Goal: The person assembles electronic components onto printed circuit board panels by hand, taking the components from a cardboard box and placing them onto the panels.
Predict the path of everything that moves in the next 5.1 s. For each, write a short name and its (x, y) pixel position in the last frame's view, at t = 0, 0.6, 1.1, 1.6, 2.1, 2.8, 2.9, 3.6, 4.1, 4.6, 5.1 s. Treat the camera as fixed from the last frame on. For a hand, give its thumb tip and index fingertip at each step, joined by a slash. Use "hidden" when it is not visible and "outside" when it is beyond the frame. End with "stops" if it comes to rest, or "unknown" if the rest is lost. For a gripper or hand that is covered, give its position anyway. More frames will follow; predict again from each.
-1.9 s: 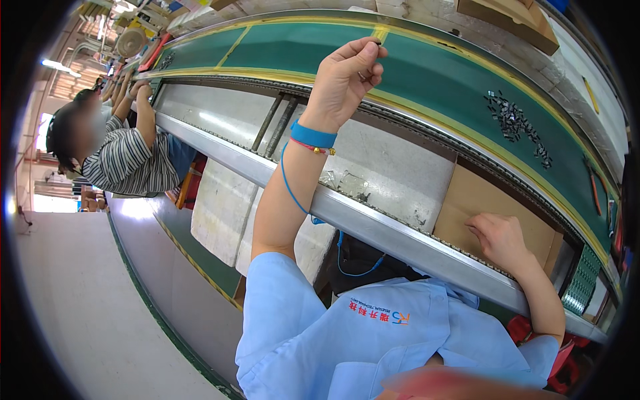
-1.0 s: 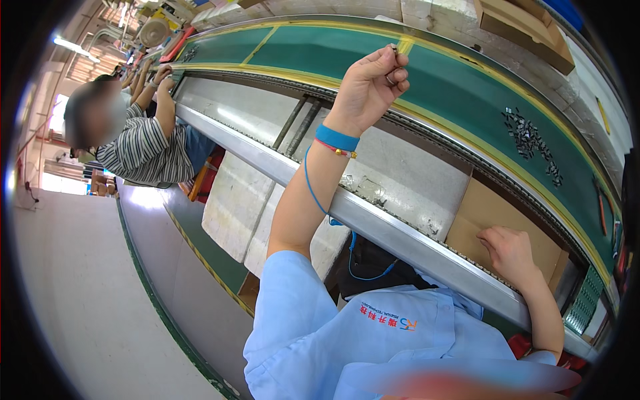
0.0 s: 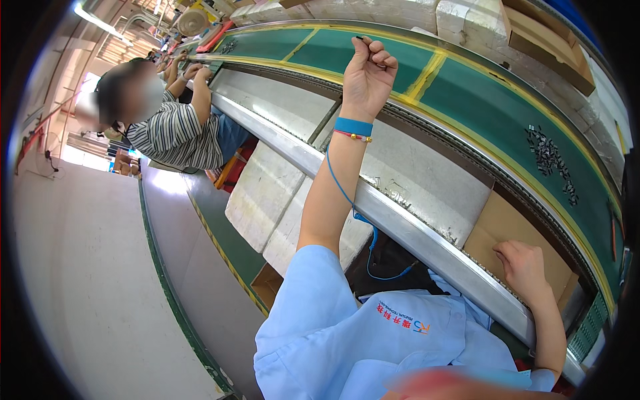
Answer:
small black pin connector: (359, 38) (404, 62) (432, 98) (466, 156) (497, 239) (496, 251) (497, 247) hidden hidden hidden hidden
left hand: (349, 38)/(363, 39) (404, 60)/(408, 62) (410, 67)/(410, 69) (427, 85)/(426, 79) (482, 244)/(493, 238) (478, 256)/(507, 238) (482, 253)/(505, 236) (478, 258)/(479, 251) (471, 203)/(466, 195) (280, 290)/(278, 292) (242, 242)/(249, 246)
right hand: (500, 256)/(500, 253) (500, 259)/(496, 252) (497, 261)/(493, 252) (509, 263)/(506, 249) (495, 266)/(501, 260) (483, 265)/(485, 267) (486, 263)/(489, 267) (483, 270)/(490, 272) (507, 244)/(508, 241) (514, 218)/(514, 216) (502, 241)/(504, 236)

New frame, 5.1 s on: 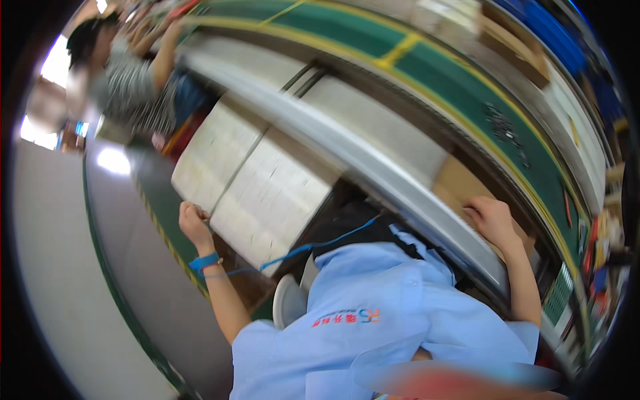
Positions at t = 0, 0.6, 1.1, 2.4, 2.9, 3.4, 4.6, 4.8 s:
green circuit board panel: hidden hidden (224, 8) (224, 8) (224, 8) (267, 55) (429, 165) (454, 190)
left hand: (195, 202)/(202, 207) (422, 57)/(419, 57) (412, 55)/(410, 50) (414, 60)/(416, 58) (416, 36)/(417, 33) (227, 60)/(222, 54) (398, 139)/(383, 135) (431, 163)/(418, 153)
right hand: (469, 212)/(470, 209) (482, 219)/(484, 215) (485, 221)/(487, 215) (485, 222)/(485, 215) (538, 194)/(545, 184) (518, 152)/(522, 138) (519, 149)/(519, 144) (522, 148)/(522, 144)

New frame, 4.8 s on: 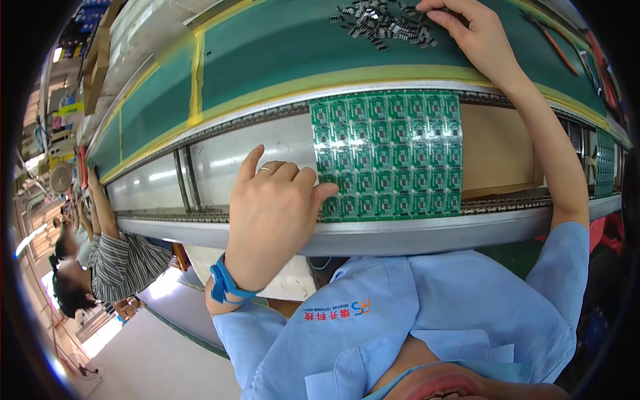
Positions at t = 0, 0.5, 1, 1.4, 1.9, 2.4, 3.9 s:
left hand: (326, 180)/(305, 181) (369, 27)/(355, 8) (291, 29)/(290, 23) (285, 33)/(283, 32) (295, 31)/(292, 36) (303, 43)/(296, 44) (347, 115)/(347, 110)
right hand: (435, 15)/(430, 9) (430, 9)/(427, 7) (396, 118)/(394, 111) (380, 156)/(377, 153) (384, 157)/(382, 154) (394, 155)/(392, 152) (423, 53)/(412, 52)

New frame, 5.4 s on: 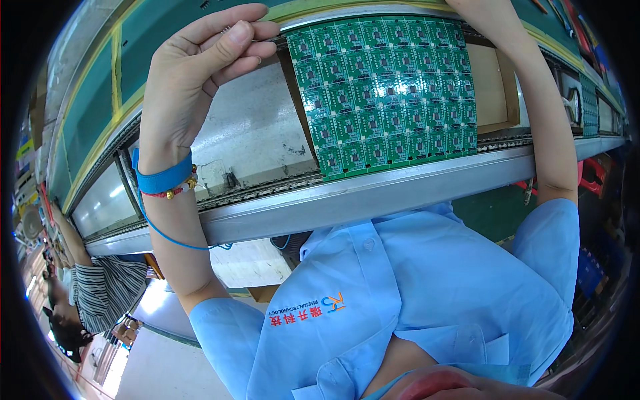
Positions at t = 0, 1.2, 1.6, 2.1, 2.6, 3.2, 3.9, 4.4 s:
left hand: (227, 32)/(241, 15) (236, 18)/outside (250, 22)/(281, 14) (259, 38)/(271, 29) (313, 108)/(323, 95) (328, 113)/(349, 94) (298, 70)/(311, 62) (331, 102)/(332, 92)
right hand: outside (423, 127)/(426, 122) (424, 126)/(428, 125) (445, 94)/(438, 87) (448, 24)/(430, 21) (448, 56)/(431, 38) (425, 128)/(402, 129) (427, 136)/(406, 124)

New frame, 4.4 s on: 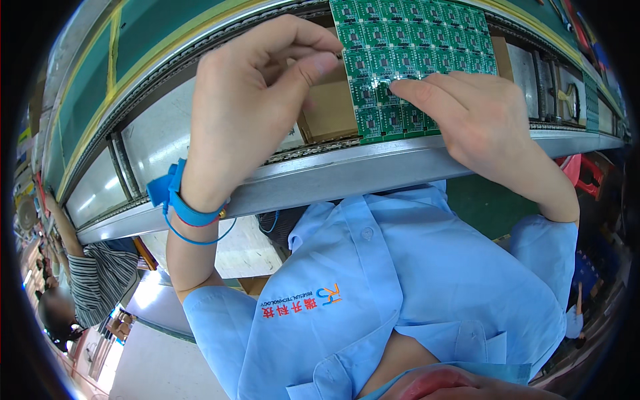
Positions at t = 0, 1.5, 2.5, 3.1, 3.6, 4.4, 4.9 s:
left hand: (328, 64)/(329, 55) (311, 29)/(301, 19) outside (416, 112)/(446, 101) (429, 125)/(456, 105) outside outside
right hand: (429, 105)/(408, 90) (422, 81)/(413, 71) outside outside (492, 54)/(492, 39) (466, 128)/(457, 112) outside

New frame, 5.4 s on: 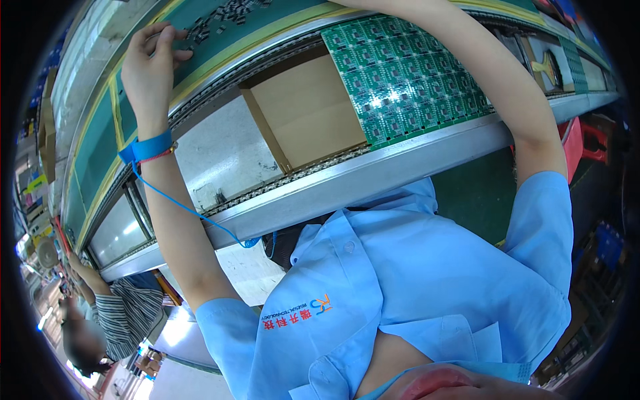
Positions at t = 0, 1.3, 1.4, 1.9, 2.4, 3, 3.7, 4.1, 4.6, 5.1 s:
green circuit board panel: (408, 77) (408, 77) (408, 77) (408, 77) (430, 70) (500, 60) (552, 53) (571, 67) (586, 71) (586, 71)
left hand: (167, 30)/(172, 25) (373, 138)/(370, 132) (375, 139)/(372, 135) (386, 144)/(383, 140) (92, 262)/(89, 256) (90, 274)/(88, 268) (157, 354)/(174, 354) unknown
right hand: outside (446, 122)/(450, 120) (449, 123)/(450, 120) (448, 126)/(447, 109) (396, 161)/(395, 150) (446, 107)/(452, 106) (525, 65)/(530, 67) (542, 59)/(545, 61) outside outside

